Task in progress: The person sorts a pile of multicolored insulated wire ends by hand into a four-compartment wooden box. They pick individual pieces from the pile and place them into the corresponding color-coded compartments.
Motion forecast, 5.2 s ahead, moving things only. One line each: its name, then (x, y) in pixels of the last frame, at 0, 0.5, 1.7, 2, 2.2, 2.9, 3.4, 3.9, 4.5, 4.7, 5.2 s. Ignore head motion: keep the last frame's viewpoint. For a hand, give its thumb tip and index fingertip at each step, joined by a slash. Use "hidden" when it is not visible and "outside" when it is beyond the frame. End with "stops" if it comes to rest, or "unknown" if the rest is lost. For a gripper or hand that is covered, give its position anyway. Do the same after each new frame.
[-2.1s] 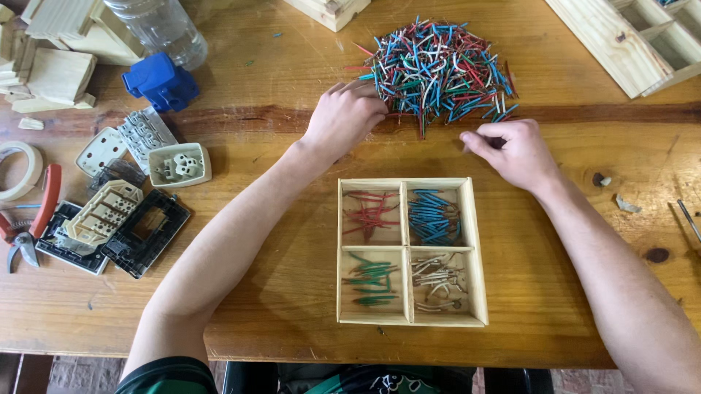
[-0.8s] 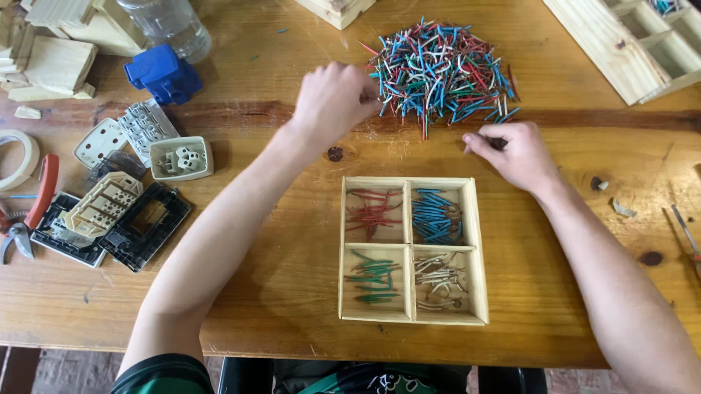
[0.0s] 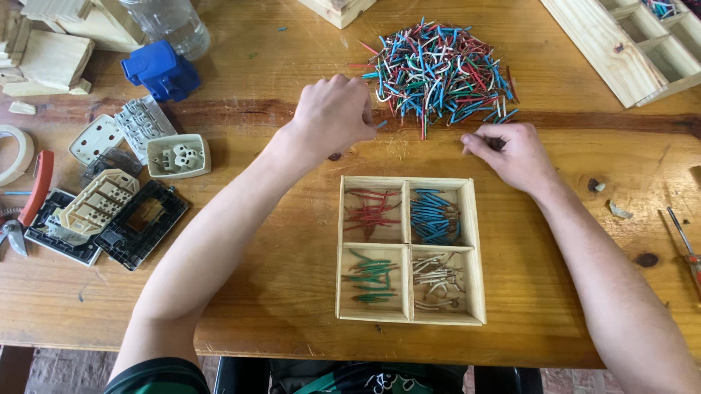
white wire piece: hidden hidden (391, 107) (400, 109) (409, 116) (420, 115) (420, 116) (417, 112) (420, 128) (422, 130) (420, 123)
left hand: (372, 125)/(363, 124) (429, 170)/(425, 168) (395, 121)/(399, 106) (398, 121)/(417, 87) (412, 127)/(424, 111) (430, 134)/(422, 122) (431, 128)/(419, 121) (429, 122)/(416, 116) (430, 145)/(425, 131) (430, 145)/(428, 134) (430, 133)/(427, 126)

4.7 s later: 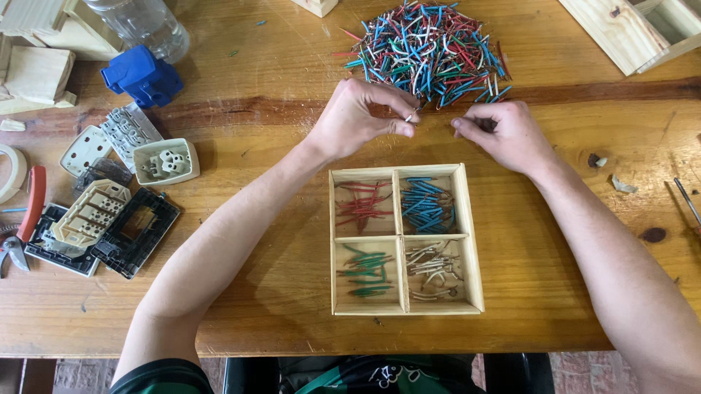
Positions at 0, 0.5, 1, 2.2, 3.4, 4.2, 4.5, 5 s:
pair of blue wire pieces: hidden hidden hidden hidden hidden (430, 94) (445, 168) (445, 165)
left hand: (418, 133)/(415, 122) (418, 121)/(414, 114) (459, 216)/(457, 200) (395, 106)/(386, 102) (389, 106)/(388, 103) (414, 94)/(415, 94) (437, 162)/(437, 155) (428, 157)/(430, 153)

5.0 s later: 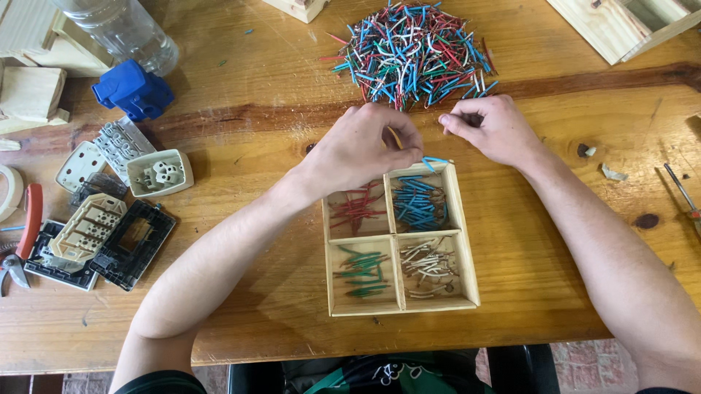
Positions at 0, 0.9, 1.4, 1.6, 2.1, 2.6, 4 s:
pair of blue wire pieces: (434, 162) (443, 158) (428, 184) hidden hidden hidden hidden
left hand: (416, 154)/(418, 150) (428, 150)/(421, 161) (416, 175)/(410, 178) (414, 175)/(414, 174) (352, 105)/(344, 113) (347, 126)/(333, 135) (347, 128)/(338, 132)
right hand: (442, 118)/(446, 132) (441, 119)/(449, 134) (444, 120)/(448, 133) (444, 120)/(446, 132) (446, 109)/(452, 120) (462, 100)/(461, 93) (458, 104)/(459, 101)

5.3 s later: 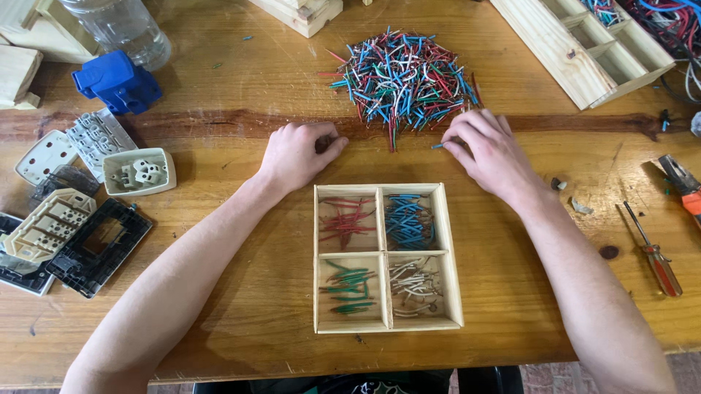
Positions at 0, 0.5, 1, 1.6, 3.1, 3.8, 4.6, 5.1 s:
curved blue wire piece: (437, 146) (405, 200) hidden hidden hidden hidden hidden hidden
short red wire piece: hidden hidden (469, 141) (419, 168) hidden hidden hidden hidden
right hand: (447, 143)/(448, 141) (416, 196)/(414, 190) (483, 137)/(481, 132) (432, 176)/(430, 172) (452, 125)/(442, 124) (423, 140)/(420, 133) (490, 120)/(487, 110) (472, 141)/(486, 140)

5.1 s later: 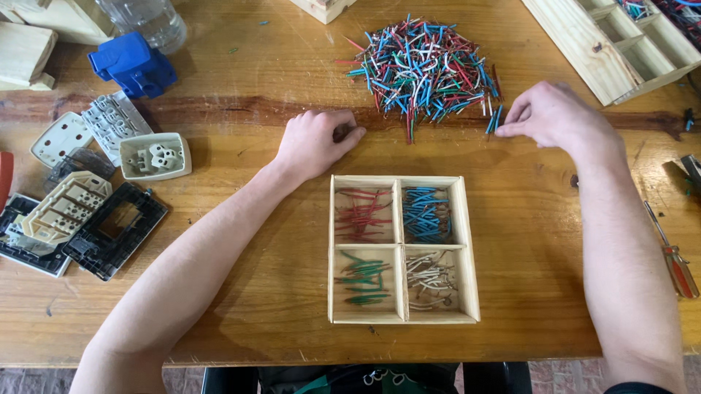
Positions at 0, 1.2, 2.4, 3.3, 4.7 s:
straight blue wire piece: (491, 123) (491, 123) (512, 121) hidden hidden
right hand: (492, 135)/(507, 134) (466, 189)/(462, 186) (523, 138)/(528, 136) (496, 128)/(511, 128) (435, 133)/(421, 122)

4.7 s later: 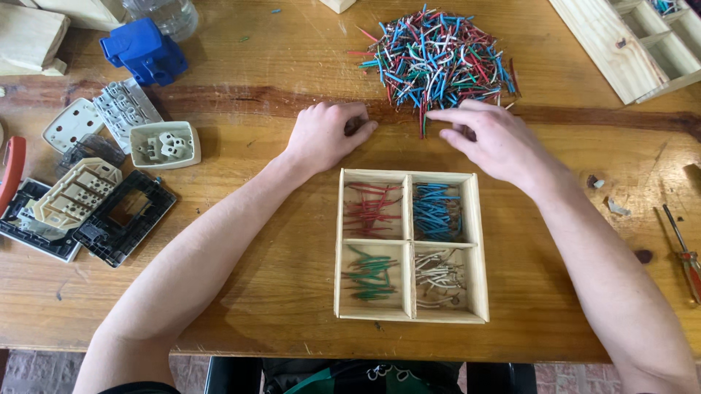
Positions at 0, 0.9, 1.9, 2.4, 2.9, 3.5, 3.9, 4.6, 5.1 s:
long red wire piece: (421, 124) (434, 115) hidden hidden hidden hidden hidden hidden hidden
red wire piece: hidden hidden (434, 122) (435, 126) (411, 155) hidden hidden hidden hidden
green wire piece: (425, 128) (425, 128) (425, 128) (425, 128) (425, 128) (425, 128) (437, 143) hidden hidden
right hand: (449, 127)/(434, 115) (446, 129)/(451, 127) (451, 129)/(442, 122) (441, 134)/(444, 132) (425, 159)/(425, 158) (453, 134)/(458, 133) (453, 151)/(458, 153) (453, 167)/(451, 171) (467, 119)/(457, 111)

